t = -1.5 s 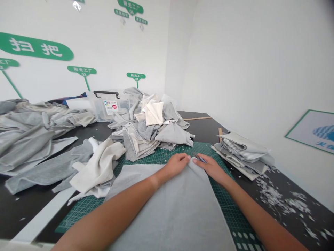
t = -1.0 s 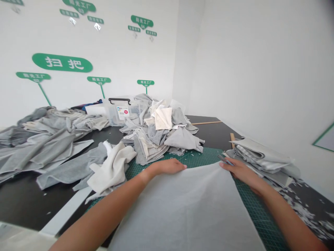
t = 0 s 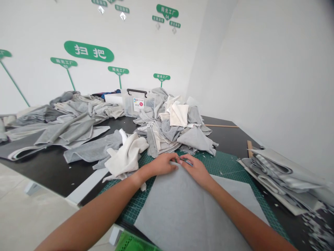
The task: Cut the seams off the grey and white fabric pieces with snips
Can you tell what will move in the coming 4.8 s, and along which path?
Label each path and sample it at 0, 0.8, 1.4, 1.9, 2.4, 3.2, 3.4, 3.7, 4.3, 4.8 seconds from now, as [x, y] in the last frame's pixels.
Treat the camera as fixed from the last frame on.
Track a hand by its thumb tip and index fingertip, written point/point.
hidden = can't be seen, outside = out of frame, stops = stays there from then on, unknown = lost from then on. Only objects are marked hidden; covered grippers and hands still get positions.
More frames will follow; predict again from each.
large grey fabric piece: [196, 213] [196, 206] [196, 205] [197, 208] stops
left hand: [177, 167]/[181, 162] [177, 159]/[175, 161] [178, 164]/[177, 160] [175, 161]/[181, 162] unknown
right hand: [182, 161]/[180, 160] [183, 166]/[181, 166] [182, 165]/[183, 167] [182, 165]/[184, 167] [184, 163]/[185, 166] [183, 163]/[187, 167] [184, 163]/[186, 166] [185, 161]/[185, 164] [187, 160]/[187, 167] [186, 161]/[186, 167]

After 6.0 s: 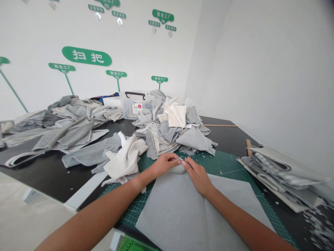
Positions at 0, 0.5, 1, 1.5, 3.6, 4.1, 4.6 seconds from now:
large grey fabric piece: [197, 211] [197, 211] [196, 210] [196, 201] [221, 197] [218, 198] [218, 197]
small blue thread snips: [182, 160] [184, 161] [189, 165] [199, 153] [205, 157] [191, 161] [192, 160]
left hand: [182, 162]/[182, 164] [182, 161]/[182, 163] [182, 161]/[182, 162] [185, 164]/[185, 166] [187, 155]/[189, 157] [183, 155]/[183, 161] [182, 156]/[180, 160]
right hand: [185, 162]/[186, 169] [187, 159]/[188, 168] [182, 163]/[181, 163] [192, 151]/[195, 158] [201, 157]/[199, 155] [184, 160]/[183, 163] [188, 158]/[186, 162]

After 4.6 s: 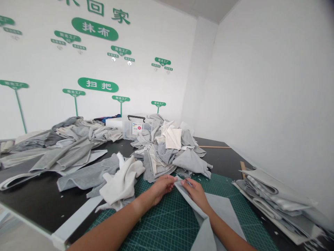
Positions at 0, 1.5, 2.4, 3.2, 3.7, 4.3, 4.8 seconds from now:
large grey fabric piece: [213, 223] [212, 225] [210, 237] stops
small blue thread snips: [187, 183] [188, 182] [181, 179] [184, 182] [184, 182] [181, 181] [181, 181]

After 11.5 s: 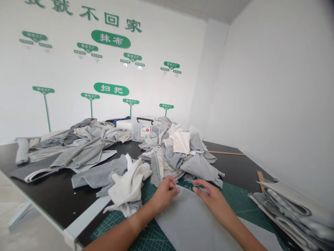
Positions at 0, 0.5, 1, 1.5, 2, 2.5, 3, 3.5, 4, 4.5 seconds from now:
large grey fabric piece: [204, 224] [200, 227] [196, 226] [198, 231] [201, 233] [208, 232] [208, 234] [209, 234] [209, 236] [210, 238]
small blue thread snips: [202, 188] [187, 195] [186, 195] [187, 195] [189, 197] [195, 190] [193, 193] [193, 193] [193, 190] [195, 189]
left hand: [179, 190]/[176, 185] [181, 198]/[179, 190] [178, 197]/[180, 193] [181, 196]/[180, 195] [181, 200]/[181, 198] [182, 201]/[180, 203] [185, 200]/[181, 202] [183, 202]/[183, 202] [186, 196]/[182, 200] [185, 192]/[188, 194]
right hand: [196, 188]/[193, 184] [183, 193]/[180, 195] [182, 195]/[181, 199] [183, 195]/[185, 197] [182, 199]/[180, 198] [186, 190]/[188, 194] [185, 194]/[187, 195] [184, 194]/[185, 196] [183, 191]/[188, 193] [185, 189]/[191, 192]

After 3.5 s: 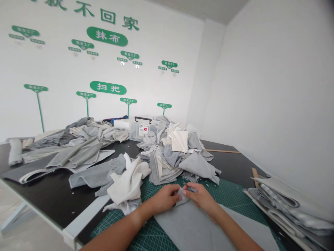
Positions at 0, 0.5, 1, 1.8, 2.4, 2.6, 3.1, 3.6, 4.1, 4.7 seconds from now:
large grey fabric piece: [206, 227] [206, 229] [207, 230] [210, 241] [210, 242] [212, 242] [214, 242] stops
small blue thread snips: [191, 189] [191, 186] [193, 185] [193, 182] [191, 185] [191, 184] [185, 187] [183, 187] stops
left hand: [181, 198]/[182, 198] [185, 191]/[180, 196] [184, 188]/[186, 190] [184, 187]/[184, 194] [184, 188]/[183, 190] [183, 186]/[182, 188] [183, 184]/[185, 187] [183, 184]/[184, 187] [182, 187]/[183, 188] [182, 188]/[184, 190]
right hand: [183, 191]/[184, 192] [182, 187]/[186, 189] [184, 186]/[189, 188] [185, 184]/[186, 187] [184, 185]/[185, 189] [184, 184]/[185, 189] [187, 185]/[188, 195] [186, 187]/[185, 196] [185, 189]/[186, 197] [184, 190]/[187, 199]

